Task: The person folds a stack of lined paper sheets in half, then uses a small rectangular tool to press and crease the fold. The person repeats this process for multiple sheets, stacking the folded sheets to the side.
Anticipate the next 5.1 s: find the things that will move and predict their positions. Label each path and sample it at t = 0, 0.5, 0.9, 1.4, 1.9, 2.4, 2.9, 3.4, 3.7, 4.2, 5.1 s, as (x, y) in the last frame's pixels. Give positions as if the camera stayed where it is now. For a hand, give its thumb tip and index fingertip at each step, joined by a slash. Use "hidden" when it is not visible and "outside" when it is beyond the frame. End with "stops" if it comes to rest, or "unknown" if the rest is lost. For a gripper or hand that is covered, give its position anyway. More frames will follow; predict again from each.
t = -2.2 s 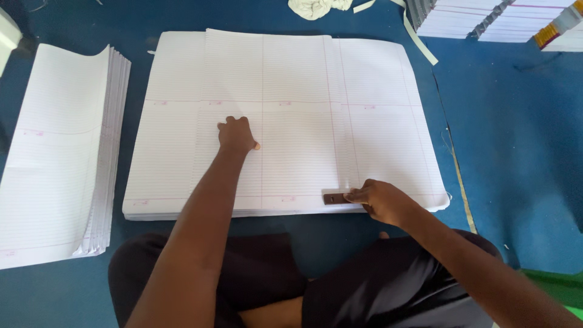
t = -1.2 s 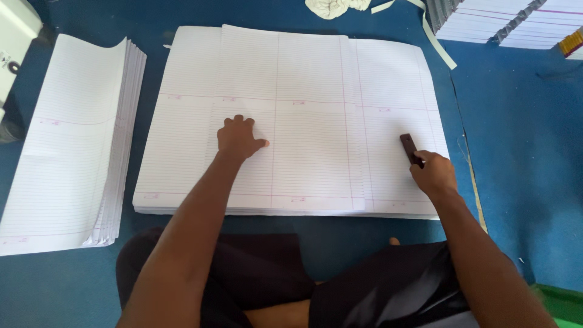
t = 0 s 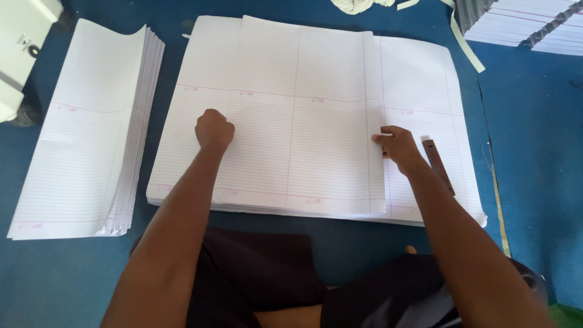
folded bundle of lined paper: (301, 111) (328, 114) (320, 115) (319, 115) (312, 114) (306, 112) stops
left hand: (228, 123)/(225, 124) (263, 125)/(259, 121) (263, 127)/(264, 122) (262, 127)/(264, 122) (263, 129)/(265, 124) (271, 129)/(265, 125) stops
right hand: (371, 134)/(378, 129) (382, 114)/(388, 116) (334, 120)/(358, 113) (352, 130)/(363, 107) (328, 133)/(345, 108) (311, 133)/(327, 107) (304, 136)/(320, 109) (302, 136)/(318, 109) stops

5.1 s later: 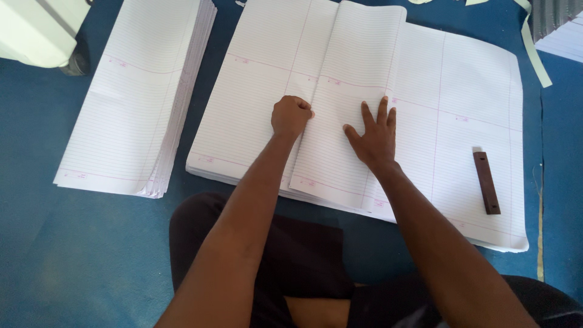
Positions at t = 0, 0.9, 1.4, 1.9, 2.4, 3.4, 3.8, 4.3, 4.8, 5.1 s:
dark brown rectangular creasing bar: (486, 183) (486, 183) (486, 183) (486, 183) (486, 178) (379, 138) (384, 132) (392, 98) (395, 71) (396, 57)
left hand: (313, 114)/(309, 111) (309, 113)/(308, 110) (312, 112)/(318, 103) (321, 130)/(322, 115) (325, 138)/(323, 110) (323, 137)/(339, 100) (321, 136)/(348, 95) (324, 133)/(347, 98) (319, 142)/(346, 102) (319, 143)/(347, 101)
right hand: (345, 129)/(365, 104) (343, 128)/(365, 103) (365, 117)/(377, 98) (454, 148)/(482, 128) (474, 182)/(491, 155) (390, 148)/(367, 141) (392, 151)/(371, 137) (396, 112)/(380, 105) (395, 91)/(382, 79) (395, 73)/(385, 68)

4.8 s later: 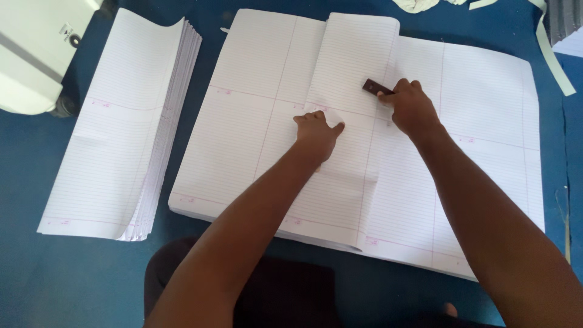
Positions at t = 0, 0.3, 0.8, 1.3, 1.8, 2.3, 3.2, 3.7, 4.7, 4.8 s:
dark brown rectangular creasing bar: (386, 94) (388, 77) (391, 55) (395, 41) (395, 45) (393, 68) (388, 124) (382, 158) (375, 222) (375, 228)
left hand: (312, 169)/(340, 123) (312, 170)/(341, 123) (311, 171)/(339, 124) (315, 158)/(337, 128) (310, 172)/(339, 126) (310, 173)/(340, 125) (314, 162)/(328, 120) (313, 158)/(322, 122) (311, 159)/(314, 122) (310, 158)/(314, 120)
right hand: (392, 110)/(378, 97) (392, 90)/(381, 84) (396, 68)/(384, 61) (399, 54)/(387, 44) (405, 63)/(393, 42) (403, 82)/(389, 67) (401, 133)/(382, 115) (391, 159)/(370, 145) (392, 227)/(364, 213) (392, 233)/(365, 218)

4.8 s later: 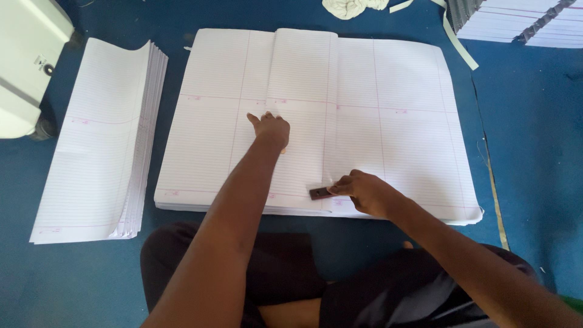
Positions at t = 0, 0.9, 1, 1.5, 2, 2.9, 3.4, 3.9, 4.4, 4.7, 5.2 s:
dark brown rectangular creasing bar: (333, 190) (336, 205) (336, 205) (373, 167) (465, 152) (472, 180) stops
folded bundle of lined paper: (300, 118) (300, 117) (300, 117) (299, 116) (298, 116) (296, 117) (293, 116) (302, 108) (285, 106) (269, 106) (262, 112)
left hand: (277, 150)/(276, 118) (279, 139)/(278, 136) (280, 140)/(279, 138) (281, 144)/(280, 141) (304, 158)/(305, 150) (331, 149)/(332, 127) (323, 140)/(323, 136) (315, 97)/(319, 81) (274, 97)/(276, 78) (245, 110)/(249, 96) (240, 131)/(233, 108)
right hand: (352, 197)/(328, 189) (353, 211)/(327, 203) (353, 210)/(328, 203) (384, 167)/(367, 163) (464, 162)/(467, 143) (475, 179)/(474, 167) (453, 148)/(453, 134) (351, 135)/(352, 127) (314, 128)/(314, 142) (295, 141)/(309, 149) (286, 151)/(311, 143)

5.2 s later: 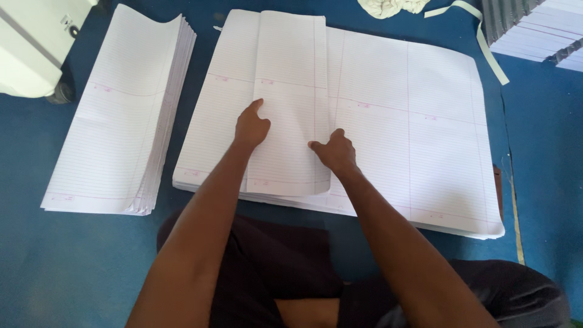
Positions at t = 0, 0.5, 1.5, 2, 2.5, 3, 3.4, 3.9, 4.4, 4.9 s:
folded bundle of lined paper: (290, 102) (293, 101) (196, 75) (127, 95) (130, 115) (133, 117) (135, 116) (124, 112) stops
left hand: (266, 119)/(261, 94) (267, 110)/(247, 99) (157, 70)/(147, 56) (80, 96)/(71, 86) (84, 118)/(76, 108) (93, 116)/(77, 127) (95, 126)/(65, 120) (124, 104)/(98, 78) (242, 125)/(240, 111) (277, 151)/(272, 133)
right hand: (310, 144)/(335, 139) (316, 134)/(322, 138) (214, 110)/(227, 99) (139, 133)/(157, 116) (139, 154)/(158, 137) (122, 163)/(156, 160) (114, 161)/(157, 164) (161, 119)/(183, 103) (268, 127)/(273, 120) (345, 148)/(348, 143)

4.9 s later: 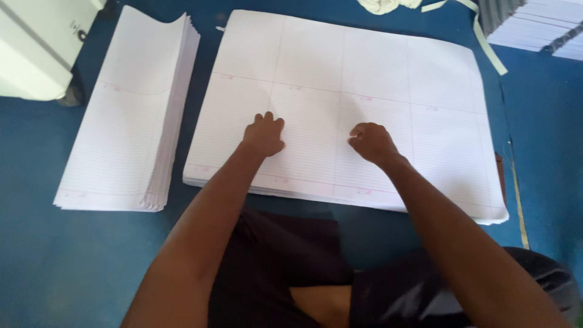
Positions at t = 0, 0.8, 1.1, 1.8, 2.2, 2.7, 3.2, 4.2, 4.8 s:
left hand: (283, 146)/(278, 128) (287, 154)/(277, 132) (288, 154)/(277, 133) (380, 164)/(378, 159) (432, 191)/(427, 182) (462, 190)/(451, 178) (475, 188)/(456, 174) (454, 133)/(445, 138) (463, 117)/(443, 120)
right hand: (350, 140)/(353, 136) (468, 179)/(468, 176) (484, 194)/(491, 191) (484, 200)/(497, 202) (485, 200)/(499, 205) (493, 212)/(488, 226) (501, 211)/(502, 222) (487, 228)/(495, 231) (476, 226)/(484, 230)

